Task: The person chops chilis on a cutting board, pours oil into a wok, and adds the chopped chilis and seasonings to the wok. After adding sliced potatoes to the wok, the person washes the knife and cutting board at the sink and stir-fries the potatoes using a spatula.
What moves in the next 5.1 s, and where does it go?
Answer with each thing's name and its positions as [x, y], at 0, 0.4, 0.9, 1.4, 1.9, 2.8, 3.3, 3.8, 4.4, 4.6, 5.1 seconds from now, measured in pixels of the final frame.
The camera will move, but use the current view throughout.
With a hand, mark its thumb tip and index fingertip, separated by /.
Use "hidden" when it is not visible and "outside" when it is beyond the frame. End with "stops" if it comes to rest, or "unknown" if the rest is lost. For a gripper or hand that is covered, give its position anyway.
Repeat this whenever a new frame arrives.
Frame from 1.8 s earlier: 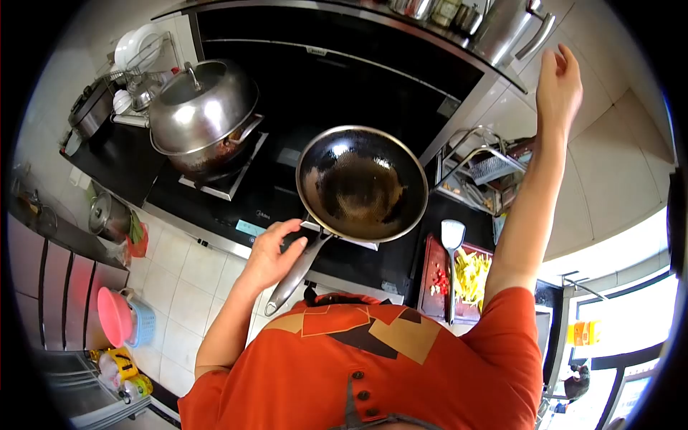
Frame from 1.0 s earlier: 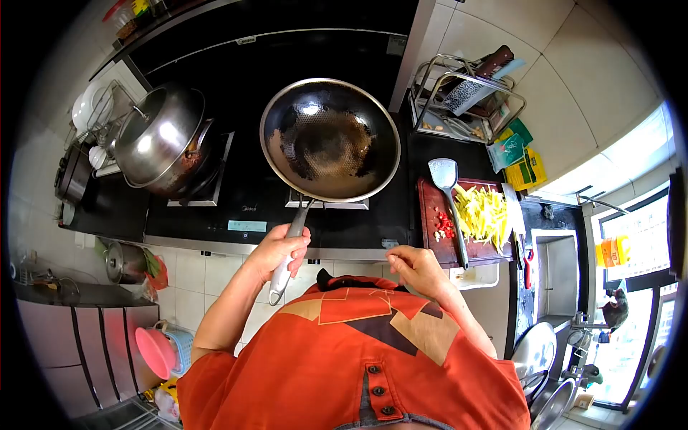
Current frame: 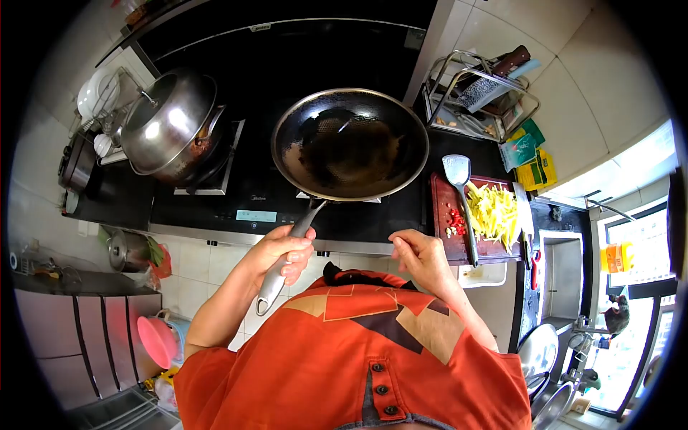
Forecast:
black wok with steel handle: [349, 145] [330, 139] [339, 145] [343, 138] stops
gray spatula: [461, 190] [461, 190] [461, 190] [461, 190] [461, 190] [461, 190] [462, 192] [501, 186] [507, 269] [501, 272] [494, 262]
left hand: [309, 240]/[308, 240] [309, 250]/[307, 247] [311, 240]/[311, 239] [312, 233]/[312, 231] [311, 233]/[319, 237] [396, 229]/[399, 233] [403, 230]/[406, 235] [406, 236]/[407, 241] [445, 209]/[442, 204] [454, 208]/[447, 200] [468, 222]/[461, 216]
right hand: [397, 242]/[394, 239] [395, 242]/[392, 239] [393, 250]/[390, 246] [382, 248]/[380, 246] [394, 249]/[393, 250] [483, 251]/[487, 247] [472, 247]/[480, 240] [504, 250]/[508, 248] [534, 303]/[532, 298] [529, 302]/[527, 300] [522, 290]/[522, 290]

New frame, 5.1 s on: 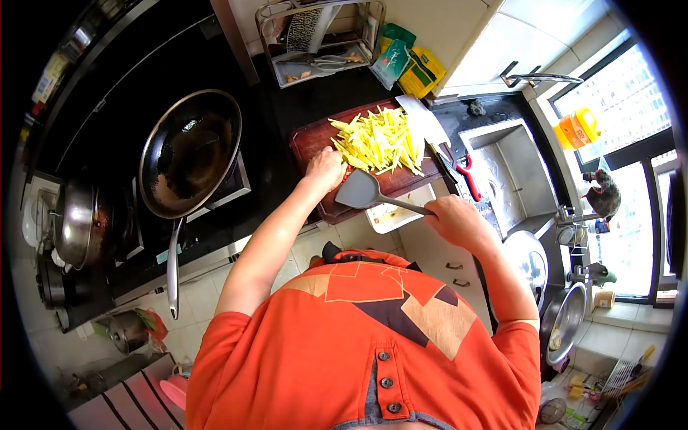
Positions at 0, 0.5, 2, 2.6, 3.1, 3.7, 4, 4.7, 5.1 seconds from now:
gray spatula: [380, 198] [368, 202] [366, 191] [218, 121] [264, 100] [422, 167] [422, 169] [410, 188] [408, 192]
chopped red chilis and garlic: [344, 172] hidden [338, 174] [198, 128] [197, 159] stops
small bunch of chili and garlic bits: hidden hidden hidden [313, 179] [313, 179] hidden hidden hidden [344, 167]
left hand: [345, 165]/[336, 162] [351, 177]/[346, 175] [301, 182]/[299, 180] [273, 215]/[269, 209] [282, 206]/[281, 203] [346, 168]/[336, 160] [344, 166]/[338, 163] [341, 175]/[338, 174] [346, 167]/[342, 166]
right hand: [430, 217]/[434, 216] [411, 238]/[412, 232] [419, 226]/[416, 215] [258, 138]/[251, 128] [319, 144]/[320, 130] [467, 230]/[465, 216] [467, 231]/[466, 218] [458, 238]/[457, 225] [459, 238]/[457, 226]

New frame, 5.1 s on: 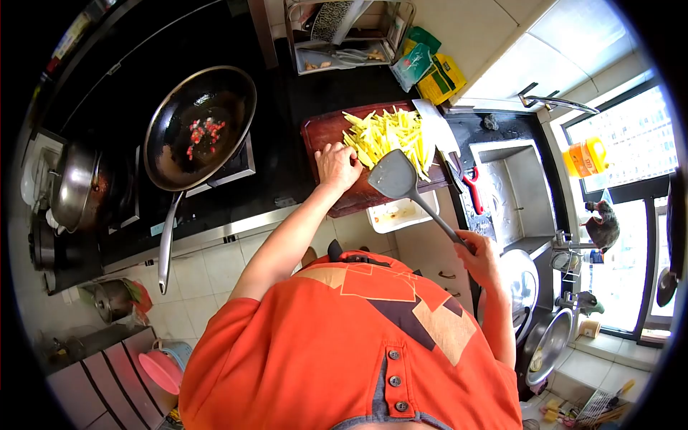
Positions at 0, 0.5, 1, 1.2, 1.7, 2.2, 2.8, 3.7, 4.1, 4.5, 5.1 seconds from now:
gray spatula: [414, 196] [399, 199] [388, 183] [386, 183] [398, 196] [399, 198] [381, 189] [378, 159] [222, 109] [195, 129] [153, 138]
small bunch of chili and garlic bits: [353, 162] [338, 170] [342, 169] [343, 171] [362, 181] [364, 184] [349, 174] [347, 137] [205, 108] hidden hidden
left hand: [355, 162]/[351, 160] [331, 181]/[328, 164] [334, 170]/[338, 167] [336, 171]/[342, 169] [322, 170]/[322, 162] [336, 163]/[339, 155] [343, 175]/[343, 171] [308, 163]/[308, 162] [181, 151]/[175, 138] [133, 206]/[133, 204] [132, 184]/[130, 183]
right hand: [458, 248]/[458, 236] [455, 221]/[448, 216] [439, 195]/[436, 190] [429, 202]/[426, 198] [437, 225]/[430, 218] [439, 225]/[434, 219] [421, 218]/[416, 213] [434, 207]/[430, 195] [309, 126]/[299, 115] [280, 109]/[269, 103] [210, 119]/[209, 113]

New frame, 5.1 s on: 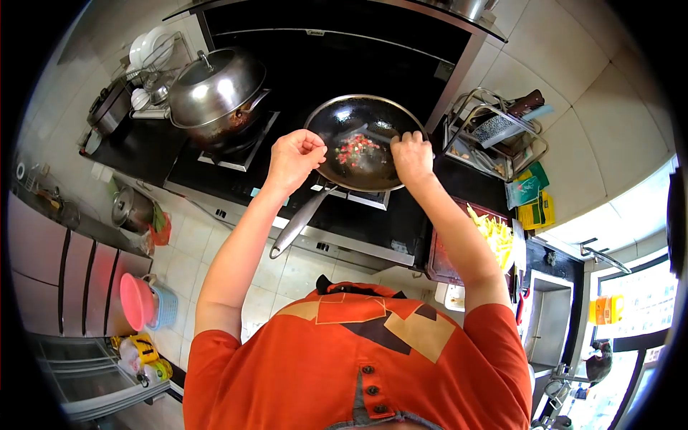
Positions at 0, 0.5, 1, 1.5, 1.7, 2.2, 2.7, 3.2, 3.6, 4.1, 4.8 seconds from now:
gray spatula: [367, 131] [393, 160] [385, 161] stops
left hand: [324, 149]/[322, 147] [363, 151]/[363, 140] [532, 260]/[534, 256] [584, 324]/[582, 324] [590, 338]/[589, 338] [590, 347]/[587, 348] [584, 341]/[584, 341] [570, 321]/[578, 326] [567, 320]/[570, 320] [530, 338]/[540, 341] [206, 201]/[211, 181]
right hand: [403, 152]/[404, 146] [432, 193]/[432, 183] [535, 291]/[535, 291] [570, 361]/[565, 365] [567, 362]/[563, 364] [567, 359]/[563, 363] [575, 341]/[572, 343] [568, 358]/[569, 361] [575, 345]/[575, 342] [576, 309]/[580, 308] [538, 269]/[538, 267]

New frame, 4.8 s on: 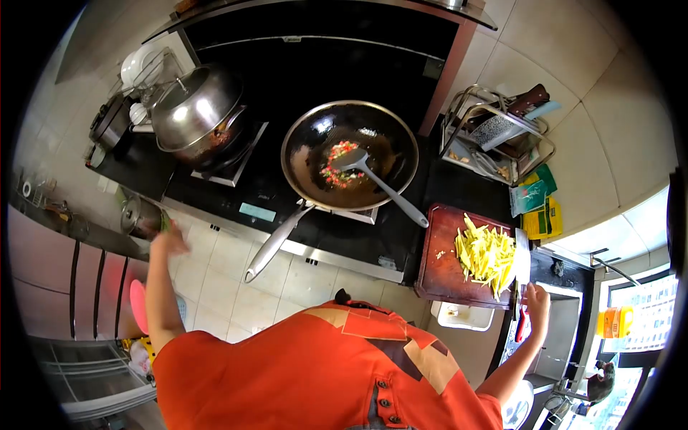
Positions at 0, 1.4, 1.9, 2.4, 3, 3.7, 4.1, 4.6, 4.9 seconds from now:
gray spatula: [363, 167] [363, 167] [363, 167] [363, 167] [363, 167] [363, 167] [363, 165] [359, 145] [374, 174]
glass salt jar: hidden [350, 124] [320, 184] [331, 182] [285, 172] [291, 170] [285, 100] hidden hidden
small metal spoon: hidden [389, 160] [347, 191] [354, 198] [347, 166] [315, 164] [324, 89] hidden hidden
left hand: [189, 224]/[194, 203] [360, 157]/[319, 58] [322, 203]/[314, 152] [327, 203]/[327, 147] [297, 194]/[265, 133] [301, 193]/[272, 129] [301, 127]/[265, 57] outside outside
right hand: [538, 289]/[539, 286] [371, 232]/[430, 164] [361, 203]/[355, 181] [376, 191]/[366, 194] [386, 162]/[376, 164] [338, 162]/[331, 160] [395, 216]/[400, 185] [384, 182]/[381, 171] [412, 208]/[408, 197]

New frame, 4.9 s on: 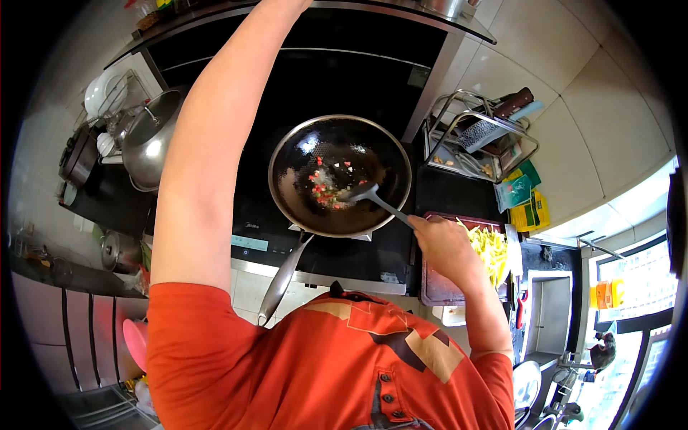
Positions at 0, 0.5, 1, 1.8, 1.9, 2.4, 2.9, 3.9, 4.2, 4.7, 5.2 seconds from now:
gray spatula: [372, 196] [343, 174] [350, 207] [362, 202] [367, 202] [430, 188] [457, 249] [451, 253] stops
steel cleaver: [513, 249] [513, 249] [513, 249] [513, 249] [513, 249] [513, 249] [513, 249] [515, 251] [529, 260] [520, 282] [512, 283]
left hand: outside outside [261, 137]/[254, 109] [253, 214]/[260, 199] [257, 217]/[264, 204] [304, 237]/[313, 221] [437, 277]/[439, 268] [468, 276]/[469, 257] [497, 266]/[497, 236] [519, 265]/[513, 235] [519, 262]/[517, 247]
right hand: [421, 232]/[415, 221] [383, 221]/[376, 205] [398, 244]/[394, 231] [400, 250]/[399, 236] [404, 254]/[404, 239] [463, 266]/[450, 257] [466, 306]/[473, 293] [514, 291]/[523, 269] [528, 293]/[532, 284] [522, 306]/[518, 309] [516, 300]/[511, 304]

